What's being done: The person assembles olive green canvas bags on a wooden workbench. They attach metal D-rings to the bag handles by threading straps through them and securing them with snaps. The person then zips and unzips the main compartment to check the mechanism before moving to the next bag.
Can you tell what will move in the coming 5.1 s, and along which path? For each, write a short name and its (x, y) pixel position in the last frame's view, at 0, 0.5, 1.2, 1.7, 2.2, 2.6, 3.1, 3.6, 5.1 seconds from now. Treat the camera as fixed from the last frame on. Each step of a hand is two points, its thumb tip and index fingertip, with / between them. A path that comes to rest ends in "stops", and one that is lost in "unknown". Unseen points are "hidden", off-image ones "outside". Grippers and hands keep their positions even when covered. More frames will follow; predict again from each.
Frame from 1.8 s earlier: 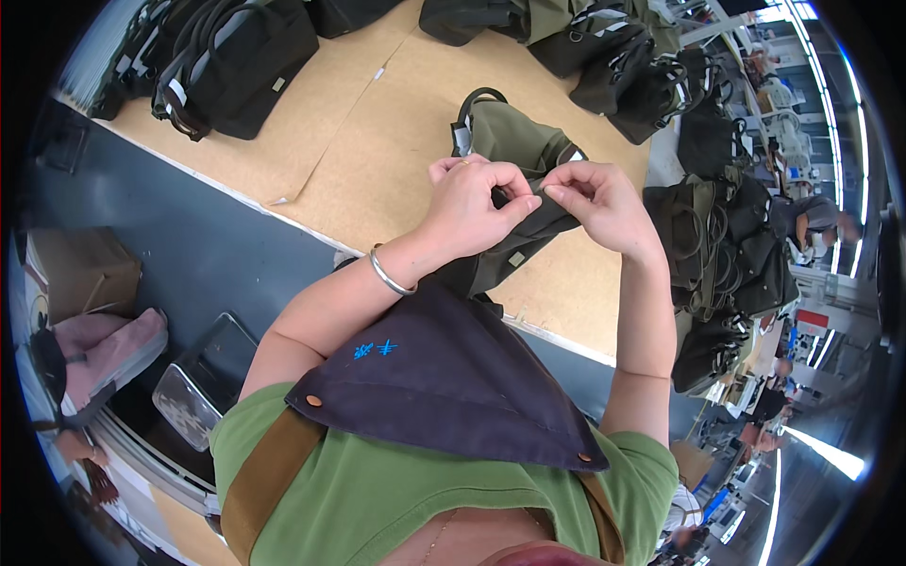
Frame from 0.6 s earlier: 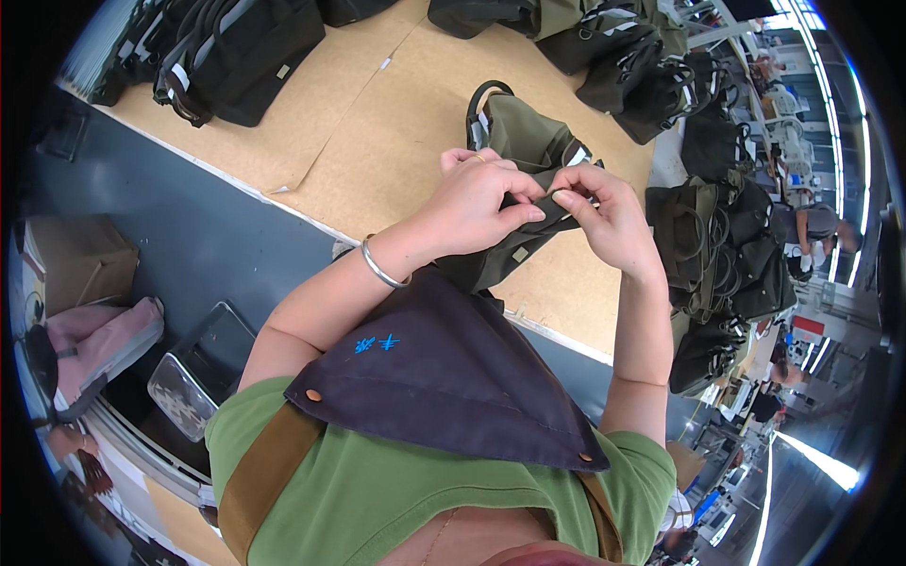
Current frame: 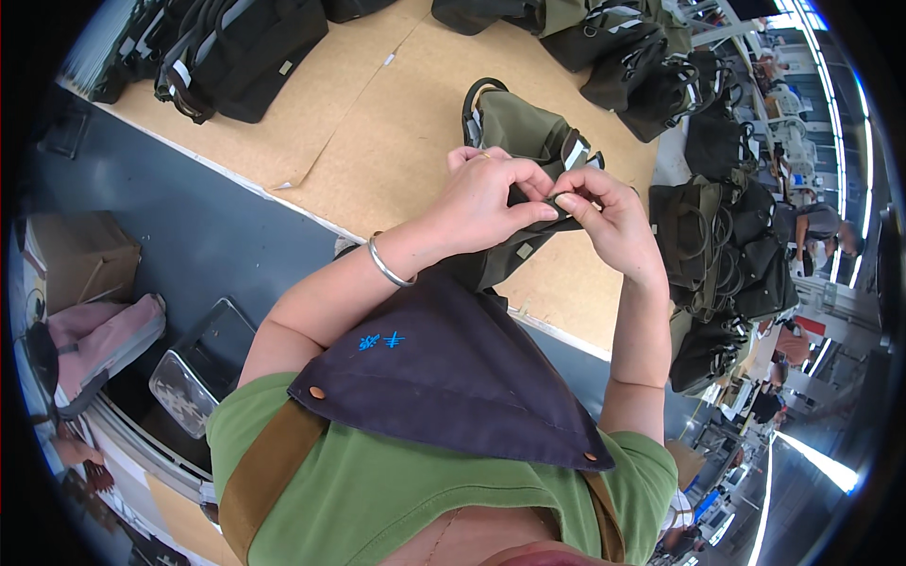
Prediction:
olive green canvas bag: (518, 181) (520, 180) (515, 182) (518, 181) (517, 189) (530, 173) (519, 165) (520, 169) (522, 210)
left hand: (548, 219)/(538, 203) (550, 222)/(535, 209) (534, 203)/(534, 203) (538, 213)/(534, 205) (490, 183)/(516, 175) (466, 156)/(472, 155) (494, 190)/(494, 187) (491, 217)/(504, 207) (524, 207)/(530, 193)
right hand: (560, 200)/(558, 195) (557, 200)/(557, 195) (554, 207)/(555, 192) (550, 204)/(553, 192) (548, 201)/(550, 198) (570, 242)/(578, 236) (487, 216)/(496, 208) (510, 180)/(513, 186) (550, 216)/(549, 207)

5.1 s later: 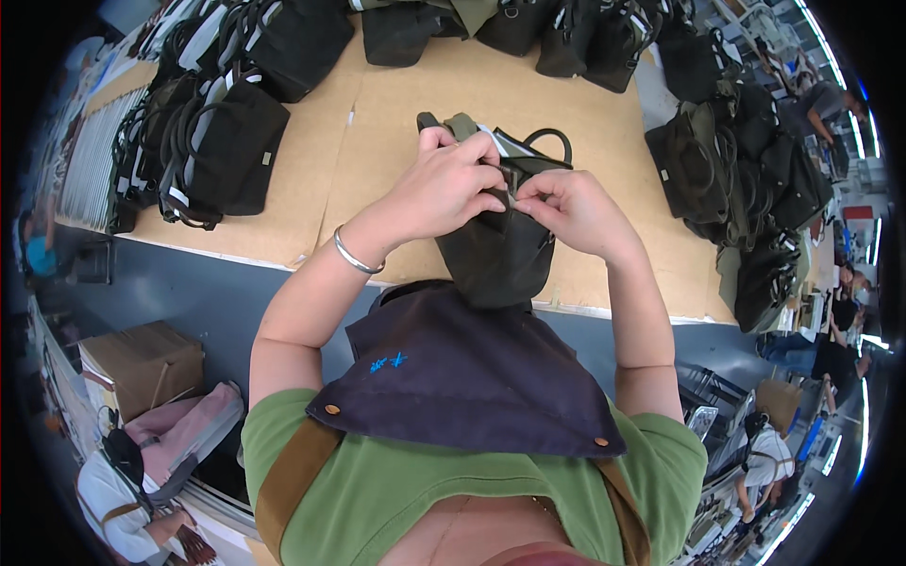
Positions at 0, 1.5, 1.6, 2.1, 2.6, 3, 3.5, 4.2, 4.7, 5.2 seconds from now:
left hand: (494, 209)/(495, 194) (503, 209)/(500, 194) (504, 209)/(500, 194) (503, 210)/(499, 195) (509, 186)/(502, 185) (511, 183)/(503, 182) (508, 188)/(499, 185) (497, 188)/(500, 186) (496, 191)/(500, 188) (505, 191)/(508, 193)
right hand: (525, 207)/(521, 199) (537, 217)/(530, 215) (537, 219)/(530, 217) (526, 222)/(527, 226) (527, 199)/(521, 202) (524, 198)/(515, 200) (524, 208)/(520, 206) (508, 217)/(516, 211) (507, 212)/(513, 210) (510, 205)/(514, 206)

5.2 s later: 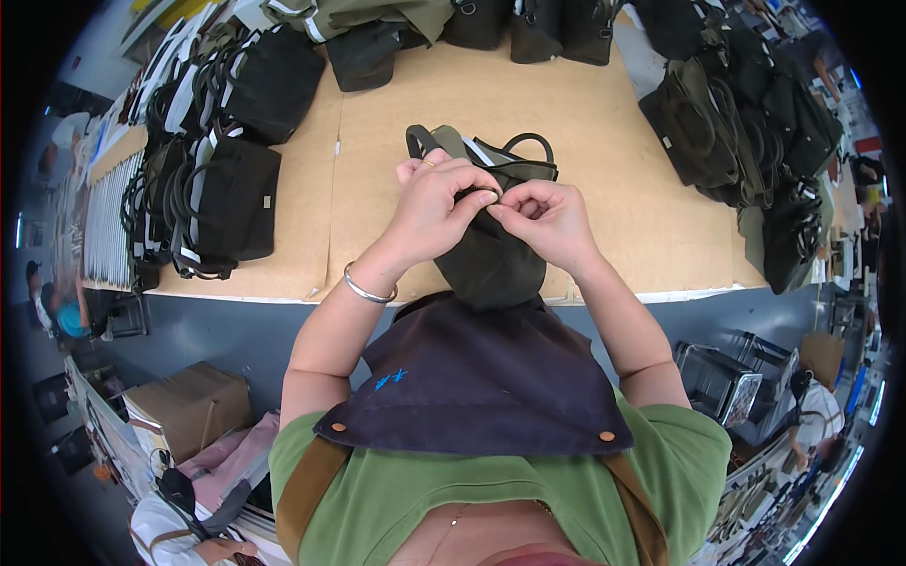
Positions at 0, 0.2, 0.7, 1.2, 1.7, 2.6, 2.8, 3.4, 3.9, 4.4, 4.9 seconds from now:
left hand: (486, 199)/(490, 200) (488, 200)/(491, 200) (499, 184)/(495, 184) (505, 186)/(500, 181) (510, 198)/(506, 187) (510, 213)/(505, 201) (508, 209)/(504, 195) (494, 210)/(494, 208) (495, 208)/(491, 200) (501, 202)/(489, 194) (504, 200)/(491, 196)
right hand: (494, 211)/(500, 211) (492, 214)/(498, 214) (516, 192)/(519, 188) (528, 188)/(521, 188) (535, 180)/(526, 187) (528, 202)/(527, 197) (526, 199)/(527, 194) (523, 200)/(527, 201) (524, 204)/(525, 201) stops

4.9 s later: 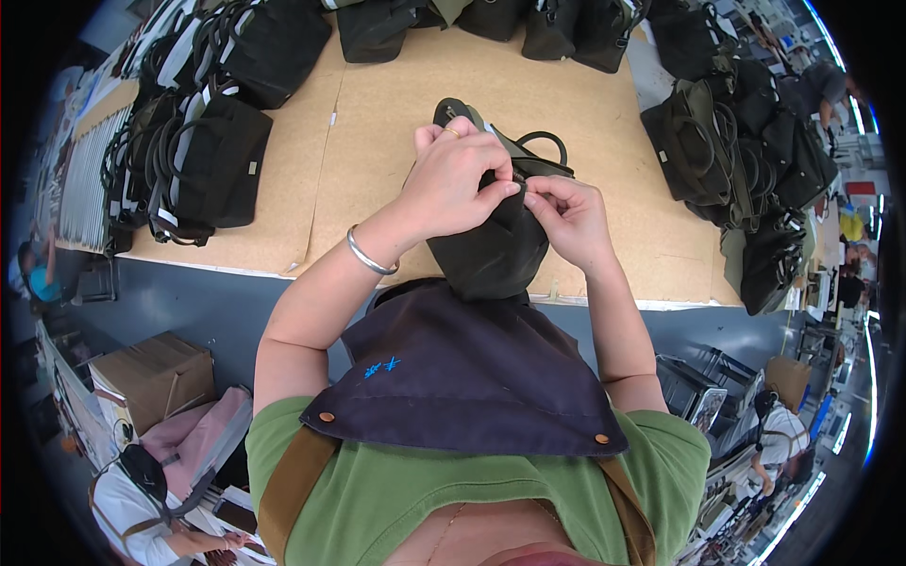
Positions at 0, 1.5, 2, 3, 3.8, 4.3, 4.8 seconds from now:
left hand: (509, 191)/(496, 185) (491, 192)/(494, 188) (502, 192)/(501, 186) (478, 214)/(482, 198) (451, 213)/(462, 203) (469, 221)/(475, 213) (459, 219)/(470, 214)
right hand: (524, 198)/(523, 191) (501, 211)/(510, 211) (503, 204)/(512, 210) (521, 233)/(524, 211) (523, 220)/(509, 210) (517, 225)/(499, 215) (500, 221)/(496, 220)

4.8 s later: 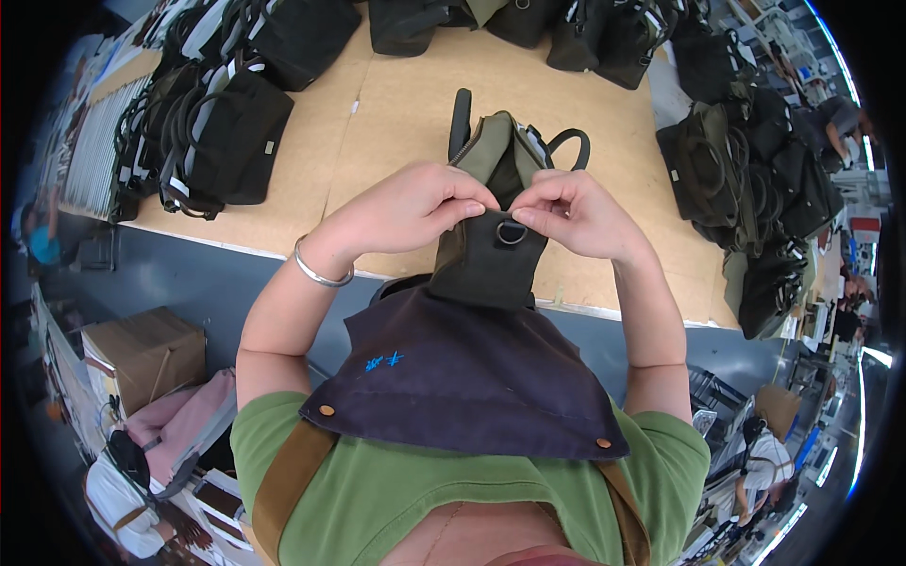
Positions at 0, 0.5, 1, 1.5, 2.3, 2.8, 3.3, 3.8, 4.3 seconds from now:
olive green canvas bag: (495, 211) (494, 211) (495, 208) (471, 160) (483, 181) (478, 182) stops
left hand: (480, 214)/(491, 211) (475, 190)/(488, 182) (497, 212)/(494, 206) (470, 240)/(471, 211) (449, 162)/(451, 159) (402, 142)/(404, 143) (441, 259)/(480, 220) (464, 177)/(451, 175) (464, 186)/(459, 180)
right hand: (519, 220)/(515, 219) (527, 214)/(528, 216) (522, 220)/(525, 214) (540, 224)/(550, 206) (518, 171)/(509, 175) (592, 192)/(576, 191) (514, 236)/(501, 209) (517, 202)/(520, 200) (511, 183)/(506, 178)

